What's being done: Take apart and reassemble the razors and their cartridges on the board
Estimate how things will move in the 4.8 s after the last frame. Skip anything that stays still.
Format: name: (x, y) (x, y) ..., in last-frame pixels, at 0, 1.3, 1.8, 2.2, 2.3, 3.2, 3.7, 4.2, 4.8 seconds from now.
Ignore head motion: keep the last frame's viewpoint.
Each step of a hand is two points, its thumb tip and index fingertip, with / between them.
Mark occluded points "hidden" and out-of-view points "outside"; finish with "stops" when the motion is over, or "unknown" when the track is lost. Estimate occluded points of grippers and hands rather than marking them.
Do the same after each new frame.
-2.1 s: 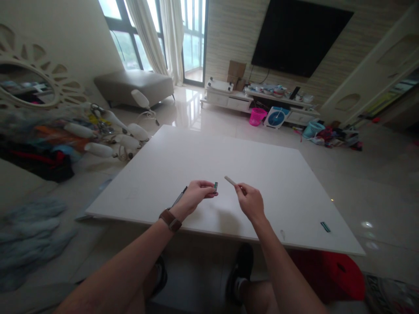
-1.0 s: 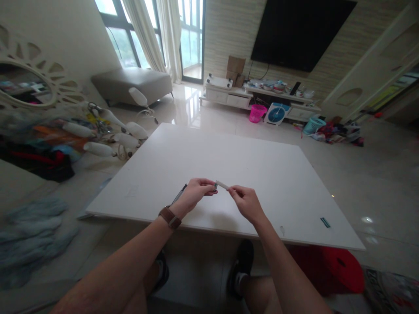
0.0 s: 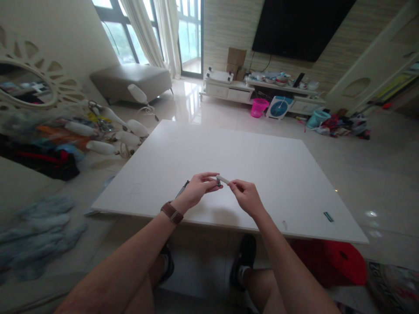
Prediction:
white toothbrush with dark bristles: (228, 182) (237, 177) (228, 182) (229, 182) (237, 178) (229, 184) (230, 186) (228, 193) (228, 191)
right hand: (230, 184)/(227, 189) (236, 179)/(234, 184) (232, 184)/(229, 187) (232, 182)/(231, 187) (237, 179)/(235, 184) (231, 184)/(231, 190) (231, 189)/(231, 195) stops

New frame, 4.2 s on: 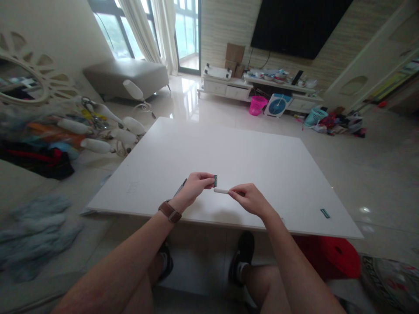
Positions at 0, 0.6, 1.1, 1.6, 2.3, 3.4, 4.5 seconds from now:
white toothbrush with dark bristles: (227, 192) (227, 190) (228, 186) (231, 183) (230, 181) (237, 179) (228, 182)
right hand: (229, 190)/(230, 198) (229, 190)/(229, 196) (232, 187)/(231, 195) (232, 186)/(230, 193) (234, 183)/(232, 188) (223, 184)/(227, 183) (230, 180)/(229, 188)

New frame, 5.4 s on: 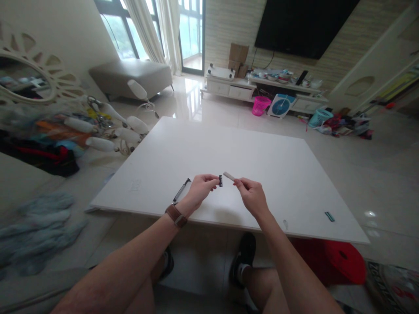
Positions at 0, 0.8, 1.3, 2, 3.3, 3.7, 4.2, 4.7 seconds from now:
white toothbrush with dark bristles: (234, 180) (230, 181) (232, 180) (232, 179) (230, 180) (228, 183) (235, 177) (226, 187)
right hand: (235, 178)/(233, 185) (232, 181)/(231, 189) (233, 180)/(233, 189) (233, 180)/(233, 189) (231, 180)/(232, 190) (228, 183)/(230, 193) (235, 178)/(234, 187) (226, 187)/(228, 196)

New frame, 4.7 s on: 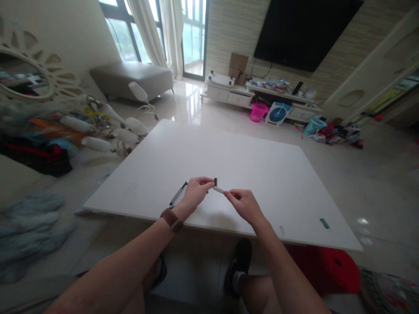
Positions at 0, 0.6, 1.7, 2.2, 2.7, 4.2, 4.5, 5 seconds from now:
green and black razor cartridge: (215, 182) (215, 181) (214, 176) (217, 179) (221, 185) (223, 185) (224, 188) (224, 188)
white toothbrush with dark bristles: (224, 192) (229, 188) (223, 194) (225, 194) (228, 206) stops
left hand: (215, 183)/(217, 184) (215, 182)/(216, 182) (217, 181)/(211, 177) (219, 184)/(215, 180) (224, 190)/(220, 185) (223, 188)/(221, 182) (223, 189)/(221, 185) (219, 189)/(220, 182)
right hand: (225, 193)/(226, 202) (230, 189)/(230, 198) (227, 199)/(227, 199) (226, 199)/(228, 200) (225, 183)/(223, 184) (226, 187)/(226, 188) stops

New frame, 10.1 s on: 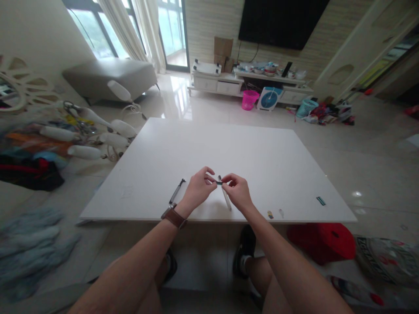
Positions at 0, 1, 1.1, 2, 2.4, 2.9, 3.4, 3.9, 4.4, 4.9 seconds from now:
green and black razor cartridge: (219, 182) (219, 184) (219, 183) (220, 184) (220, 181) (222, 183) (240, 190) (318, 171) (325, 204) (319, 201)
left hand: (214, 184)/(215, 176) (216, 185)/(216, 177) (216, 185)/(215, 177) (216, 184)/(215, 177) (216, 183)/(213, 176) (221, 183)/(216, 178) (234, 187)/(227, 183) (227, 185)/(229, 188) (229, 187)/(230, 193) (236, 195)/(233, 199)
right hand: (223, 184)/(221, 183) (222, 185)/(220, 184) (223, 185)/(221, 184) (223, 185)/(221, 185) (227, 175)/(225, 177) (222, 186)/(219, 184) (230, 191)/(226, 190) (313, 173)/(305, 171) (322, 206)/(318, 208) (320, 204)/(317, 204)

